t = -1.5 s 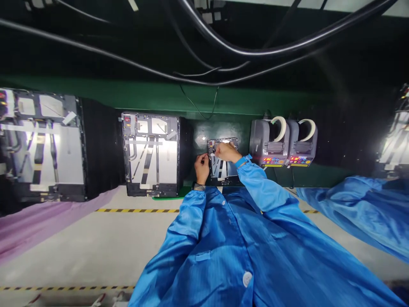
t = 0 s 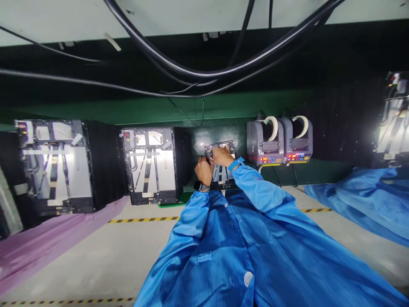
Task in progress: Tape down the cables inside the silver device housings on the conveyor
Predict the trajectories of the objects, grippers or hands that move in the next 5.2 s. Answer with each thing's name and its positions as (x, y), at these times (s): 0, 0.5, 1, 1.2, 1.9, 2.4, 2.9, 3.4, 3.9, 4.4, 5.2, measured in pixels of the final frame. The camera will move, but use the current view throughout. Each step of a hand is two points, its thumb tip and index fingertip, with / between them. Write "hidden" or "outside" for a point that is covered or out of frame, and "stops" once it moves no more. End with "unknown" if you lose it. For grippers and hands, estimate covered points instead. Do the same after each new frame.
left hand: (210, 160)/(208, 160) (210, 160)/(209, 161) (209, 159)/(209, 161) (210, 160)/(209, 160) (210, 160)/(209, 160) (210, 161)/(209, 160) (210, 159)/(209, 162) (210, 160)/(209, 161) (219, 167)/(212, 156) (221, 170)/(213, 159) (221, 171)/(214, 159)
right hand: (212, 159)/(214, 158) (221, 160)/(220, 158) (227, 157)/(227, 158) (228, 156)/(227, 158) (225, 157)/(224, 158) (225, 158)/(223, 160) (228, 157)/(226, 159) (229, 157)/(227, 158) (229, 156)/(229, 157) (229, 157)/(233, 163) (292, 167)/(289, 169)

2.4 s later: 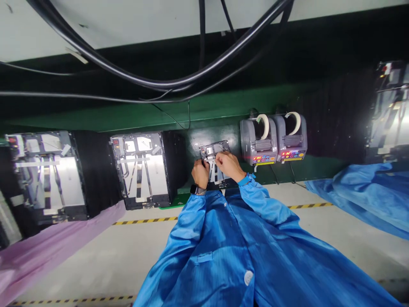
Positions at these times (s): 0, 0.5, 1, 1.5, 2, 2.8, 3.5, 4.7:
strip of white tape: hidden hidden hidden hidden hidden (286, 164) (295, 163) hidden
left hand: (205, 162)/(204, 161) (205, 161)/(204, 162) (205, 161)/(204, 162) (214, 168)/(206, 157) (216, 171)/(207, 160) (216, 172)/(208, 160) (216, 173)/(208, 161) (223, 150)/(220, 141)
right hand: (218, 159)/(216, 161) (222, 158)/(220, 159) (223, 157)/(222, 158) (223, 156)/(223, 157) (223, 158)/(228, 163) (287, 165)/(285, 167) (289, 164)/(291, 165) (231, 148)/(238, 134)

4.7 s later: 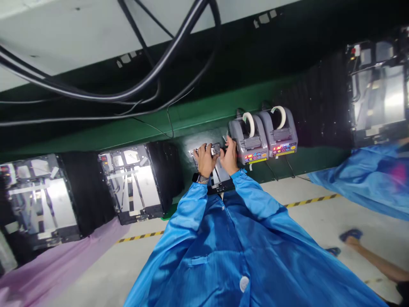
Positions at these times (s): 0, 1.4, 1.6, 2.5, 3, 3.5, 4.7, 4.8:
strip of white tape: hidden (213, 136) (211, 134) (210, 132) (226, 132) (226, 138) (199, 147) (196, 146)
left hand: (214, 153)/(211, 144) (213, 151)/(210, 145) (214, 151)/(210, 145) (214, 152)/(210, 145) (214, 152)/(210, 145) (213, 152)/(210, 145) (197, 166)/(192, 161) (196, 165)/(192, 161)
right hand: (222, 150)/(226, 136) (219, 155)/(213, 135) (219, 154)/(212, 134) (214, 153)/(212, 133) (220, 151)/(227, 133) (218, 155)/(226, 139) (203, 160)/(199, 149) (201, 159)/(197, 149)

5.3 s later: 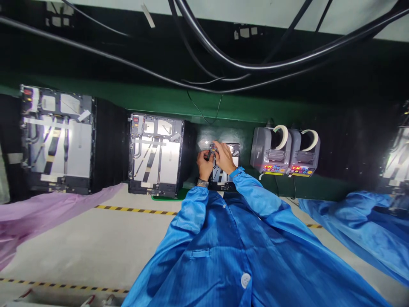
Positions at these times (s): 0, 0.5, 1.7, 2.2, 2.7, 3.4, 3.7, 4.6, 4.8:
strip of white tape: (212, 145) (212, 147) (217, 156) (216, 156) (215, 155) (216, 155) (215, 154) (213, 151) (213, 151)
right hand: (217, 152)/(212, 141) (219, 153)/(212, 143) (218, 162)/(216, 156) (218, 160)/(215, 156) (218, 160)/(216, 155) (219, 159)/(215, 155) (219, 159)/(216, 155) (221, 160)/(215, 151) (221, 162)/(215, 151)

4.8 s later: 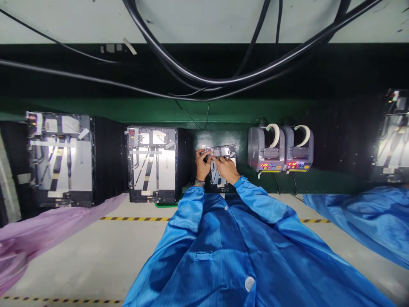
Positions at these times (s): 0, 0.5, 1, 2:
silver device housing: (220, 167) (220, 167) (220, 167) (171, 182)
left hand: (211, 156)/(212, 153) (210, 156)/(212, 153) (212, 156)/(212, 154) (157, 204)/(145, 187)
right hand: (219, 165)/(212, 154) (219, 166)/(212, 156) (223, 166)/(218, 158) (203, 212)/(203, 187)

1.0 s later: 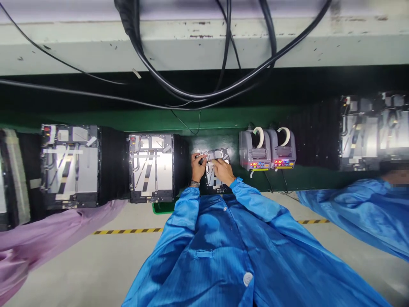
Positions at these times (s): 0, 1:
silver device housing: (215, 171) (169, 180)
left hand: (206, 159)/(207, 157) (156, 199)/(146, 184)
right hand: (216, 167)/(212, 160) (198, 205)/(197, 182)

